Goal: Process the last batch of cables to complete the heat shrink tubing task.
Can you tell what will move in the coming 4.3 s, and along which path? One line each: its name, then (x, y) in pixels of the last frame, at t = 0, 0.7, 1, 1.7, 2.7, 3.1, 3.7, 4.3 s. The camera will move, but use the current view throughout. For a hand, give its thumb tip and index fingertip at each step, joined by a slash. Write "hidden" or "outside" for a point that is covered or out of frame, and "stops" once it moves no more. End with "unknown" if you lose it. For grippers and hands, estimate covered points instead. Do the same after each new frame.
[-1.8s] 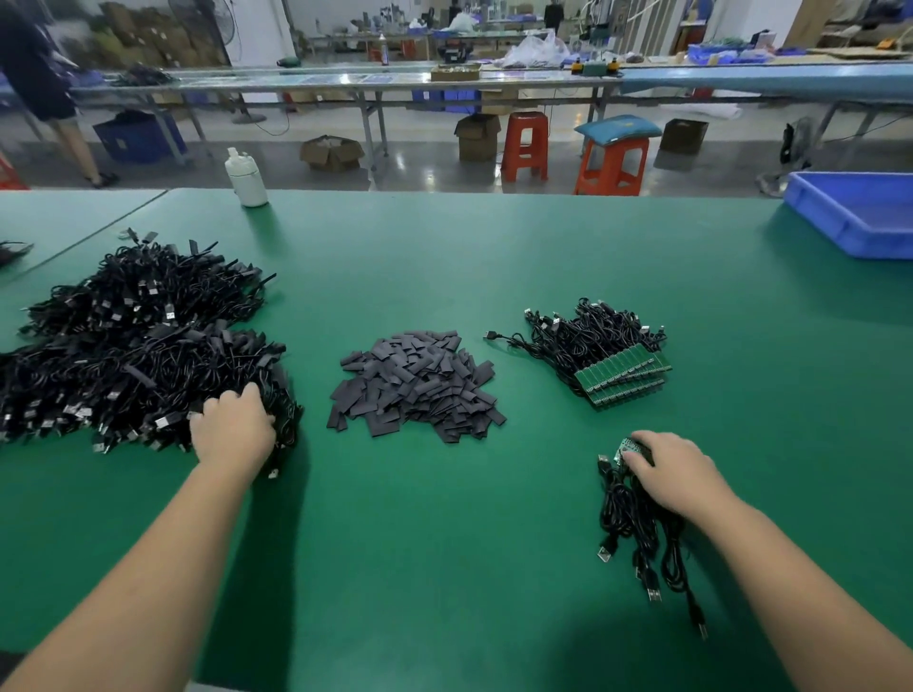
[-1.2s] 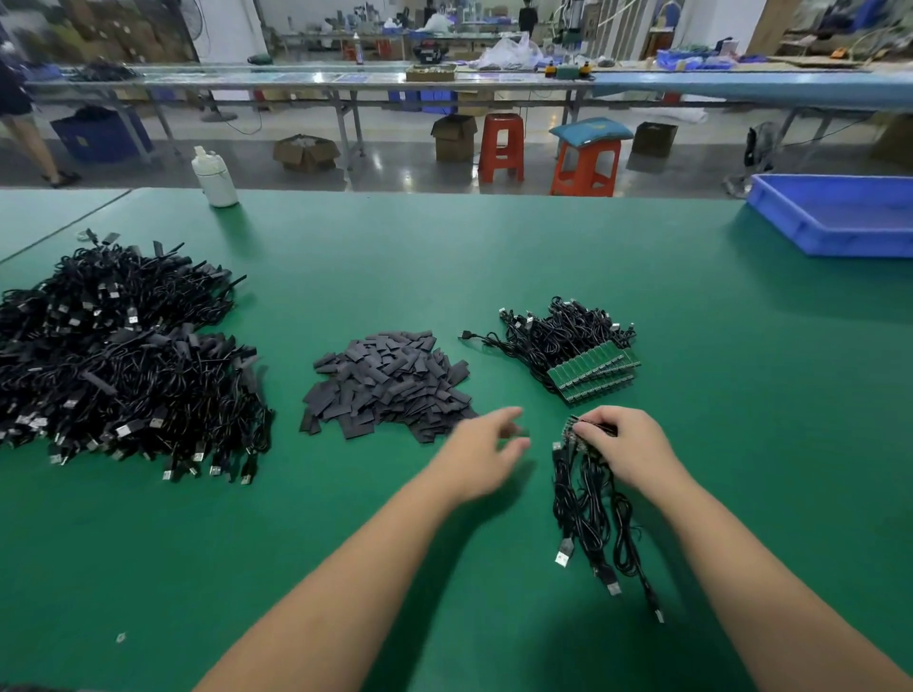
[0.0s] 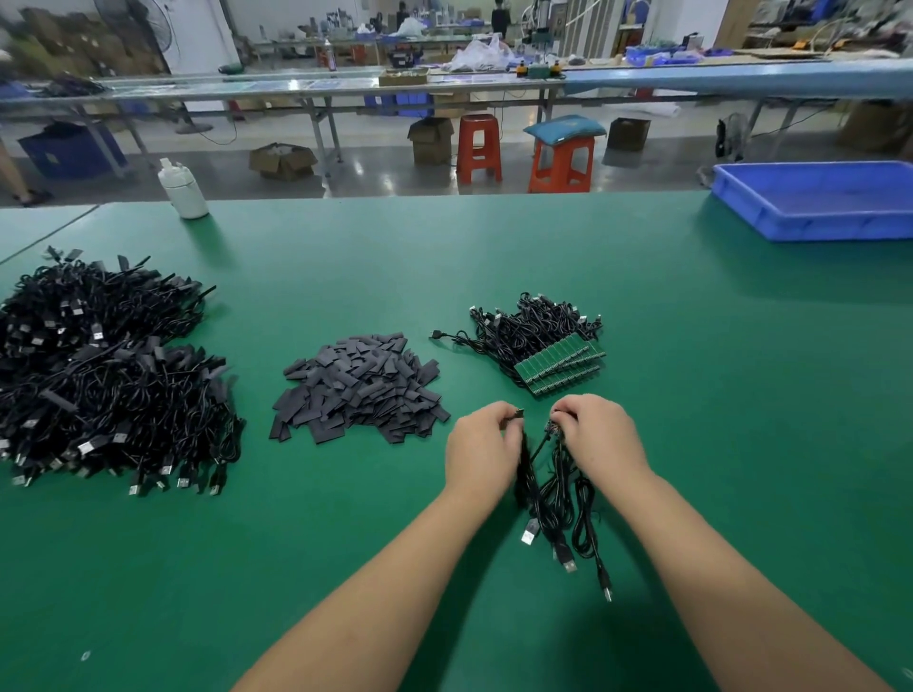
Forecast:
bunch of black cables on a circuit board strip: (562, 492) (589, 468) stops
black USB cable with small circuit board: (524, 471) (477, 503) (489, 503) (499, 508) stops
dark grey heat shrink sleeve: hidden hidden hidden (343, 435) (429, 464) (432, 462) (441, 467) (440, 466)
left hand: (516, 419)/(522, 425) (459, 429)/(456, 438) (435, 439)/(430, 443) (344, 438)/(341, 440) (422, 465)/(430, 456) (426, 465)/(432, 448) (427, 469)/(445, 456) (430, 466)/(439, 457)
right hand: (559, 408)/(552, 416) (461, 433)/(449, 435) (452, 469)/(450, 458) (459, 477)/(449, 464) (465, 467)/(453, 469) stops

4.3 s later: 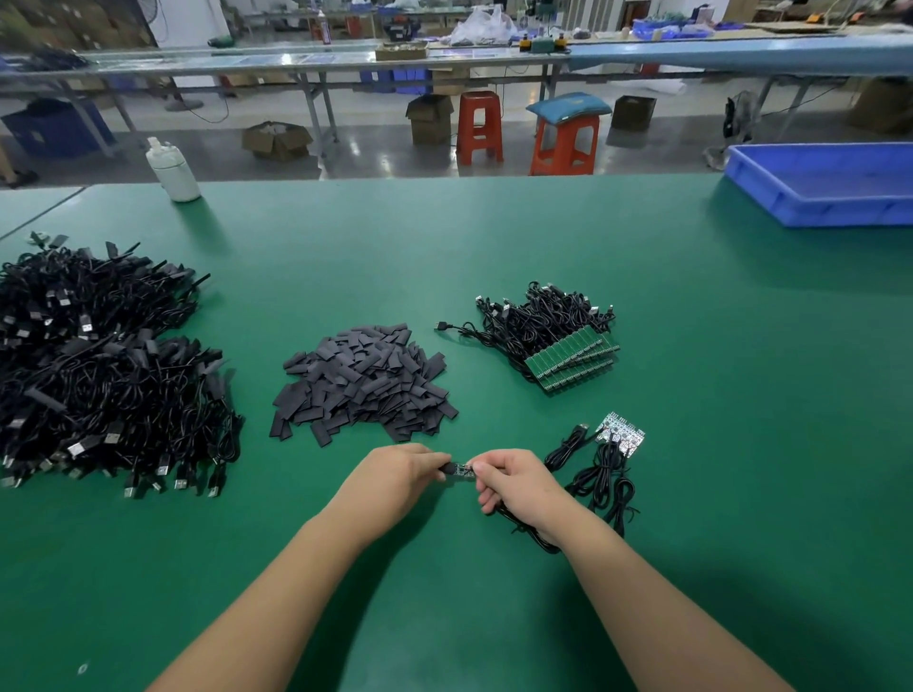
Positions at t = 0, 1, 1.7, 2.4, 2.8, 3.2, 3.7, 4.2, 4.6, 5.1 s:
bunch of black cables on a circuit board strip: (606, 471) (606, 471) (606, 471) (606, 471) (606, 471) (588, 496) (588, 484) (527, 496) (528, 518) (529, 520)
black USB cable with small circuit board: (516, 517) (515, 516) (517, 518) (518, 525) (502, 508) (317, 464) (216, 425) (222, 434) stops
dark grey heat shrink sleeve: (449, 468) (452, 469) (464, 471) (490, 428) (503, 406) (384, 402) (245, 398) stops
left hand: (439, 468)/(448, 458) (445, 477)/(453, 462) (459, 470)/(469, 458) (464, 473)/(472, 448) (492, 469)/(491, 466) (317, 418)/(311, 406) (220, 443)/(201, 420) (513, 437)/(515, 426) (505, 454)/(516, 448) (507, 454)/(505, 465)
right hand: (476, 465)/(467, 475) (476, 466)/(464, 467) (481, 472)/(466, 459) (483, 466)/(465, 446) (499, 430)/(490, 413) (569, 404)/(578, 383) (585, 416)/(580, 409) (514, 425)/(517, 422) (519, 442)/(514, 443) (523, 441)/(517, 444)

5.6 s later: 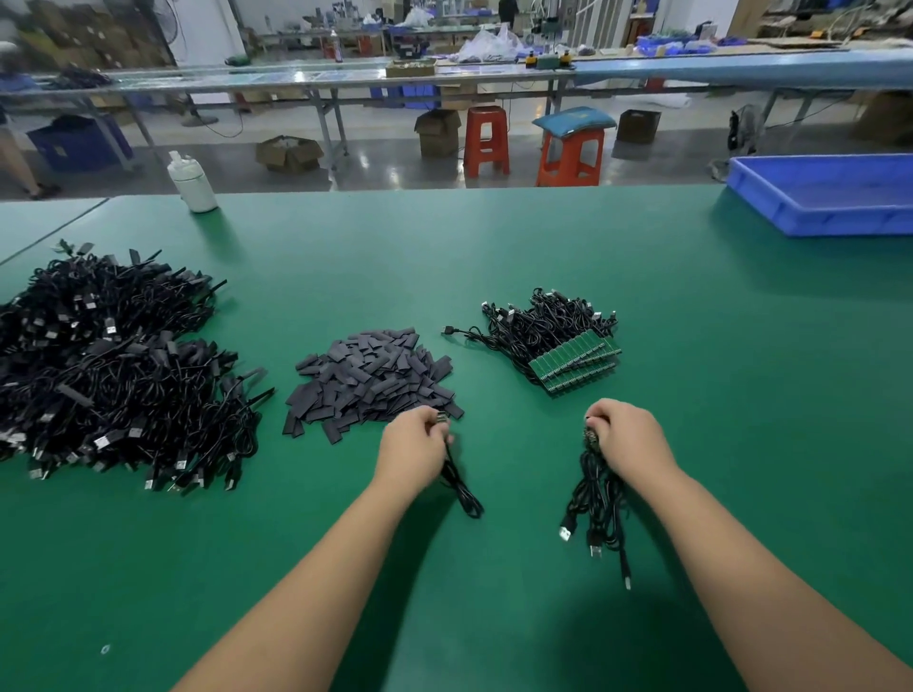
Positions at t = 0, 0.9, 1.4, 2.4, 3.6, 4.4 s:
black USB cable with small circuit board: (458, 482) (479, 485) (486, 494) (487, 499) (476, 502) (471, 500)
dark grey heat shrink sleeve: hidden hidden hidden (301, 434) (428, 492) (423, 489)
left hand: (440, 424)/(447, 434) (451, 439)/(453, 444) (291, 431)/(271, 430) (297, 446)/(301, 432) (409, 483)/(424, 469) (419, 488)/(426, 477)
right hand: (594, 416)/(588, 422) (460, 445)/(448, 471) (469, 452)/(451, 467) (470, 455)/(452, 474) (460, 472)/(453, 495) (457, 471)/(462, 502)

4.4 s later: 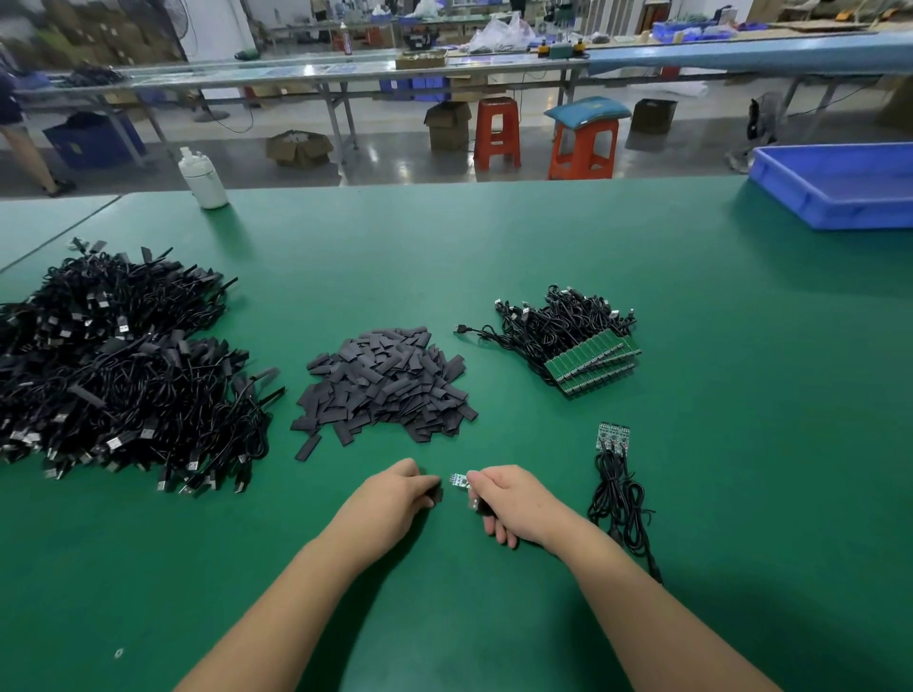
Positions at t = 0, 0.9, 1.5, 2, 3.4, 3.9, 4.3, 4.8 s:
left hand: (432, 492)/(439, 480) (438, 487)/(444, 469) (439, 487)/(445, 471) (428, 505)/(437, 508) (434, 507)/(440, 507) (441, 509)/(445, 502) (441, 497)/(449, 492) (442, 519)/(446, 516)

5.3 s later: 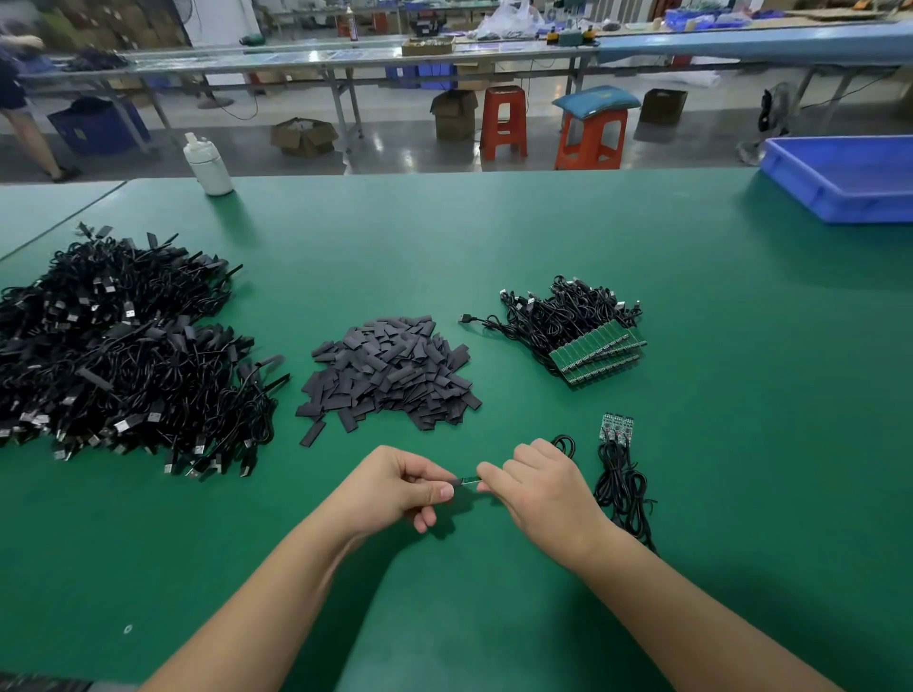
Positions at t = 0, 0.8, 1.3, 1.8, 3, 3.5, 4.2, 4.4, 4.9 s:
black USB cable with small circuit board: (482, 487) (490, 496) (490, 498) (495, 503) (513, 503) (496, 501) (495, 511) (492, 517) (485, 497)
dark grey heat shrink sleeve: (455, 485) (462, 482) (466, 480) (467, 476) (476, 478) (474, 471) (478, 479) (475, 488) hidden
left hand: (452, 491)/(457, 488) (460, 479)/(468, 471) (462, 481)/(472, 477) (462, 477)/(473, 463) (476, 481)/(482, 466) (469, 480)/(470, 466) (437, 509)/(473, 465) (469, 498)/(473, 485) (473, 502)/(475, 489)
right hand: (480, 466)/(492, 471) (479, 480)/(473, 503) (482, 470)/(476, 496) (474, 481)/(471, 499) (482, 471)/(486, 502) (478, 472)/(471, 493) (486, 478)/(494, 508) (482, 486)/(489, 516) (494, 498)/(461, 468)

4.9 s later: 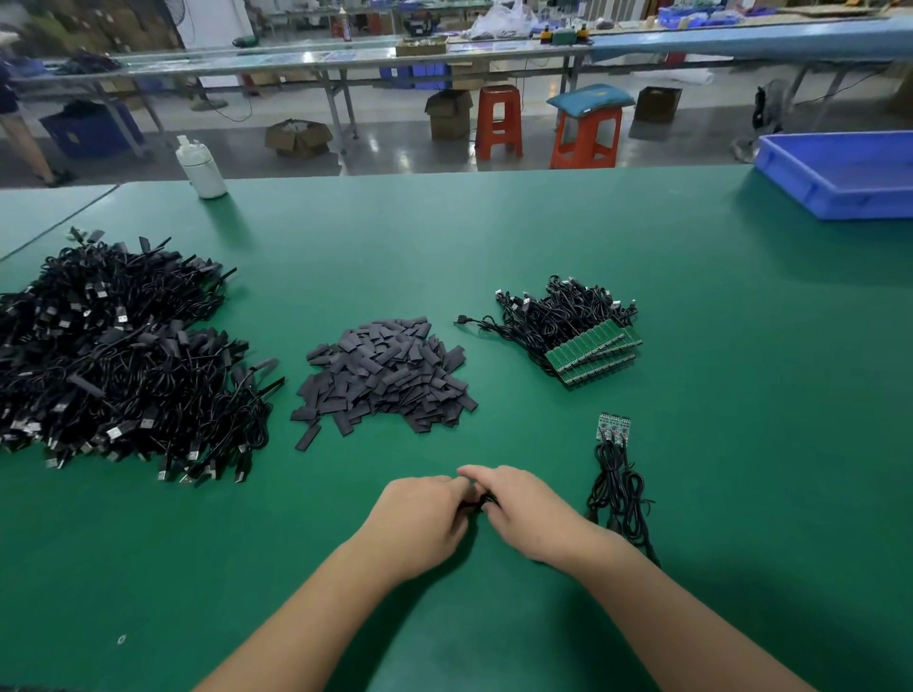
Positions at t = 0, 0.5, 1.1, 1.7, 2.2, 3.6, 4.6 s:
bunch of black cables on a circuit board strip: (618, 481) (618, 481) (618, 481) (618, 481) (618, 481) (621, 489) (558, 492)
black USB cable with small circuit board: (482, 501) (472, 495) (434, 480) (437, 481) (303, 402) (203, 414) (203, 414)
dark grey heat shrink sleeve: hidden hidden hidden (361, 442) (289, 341) hidden hidden
left hand: (470, 505)/(472, 492) (456, 493)/(441, 498) (405, 466)/(394, 472) (445, 464)/(421, 451) (288, 404)/(299, 392) (490, 460)/(492, 450) (533, 423)/(530, 447)
right hand: (491, 501)/(458, 471) (481, 501)/(476, 501) (457, 508)/(464, 502) (501, 460)/(502, 440) (505, 462)/(505, 458) (600, 427)/(603, 424) (542, 416)/(544, 419)

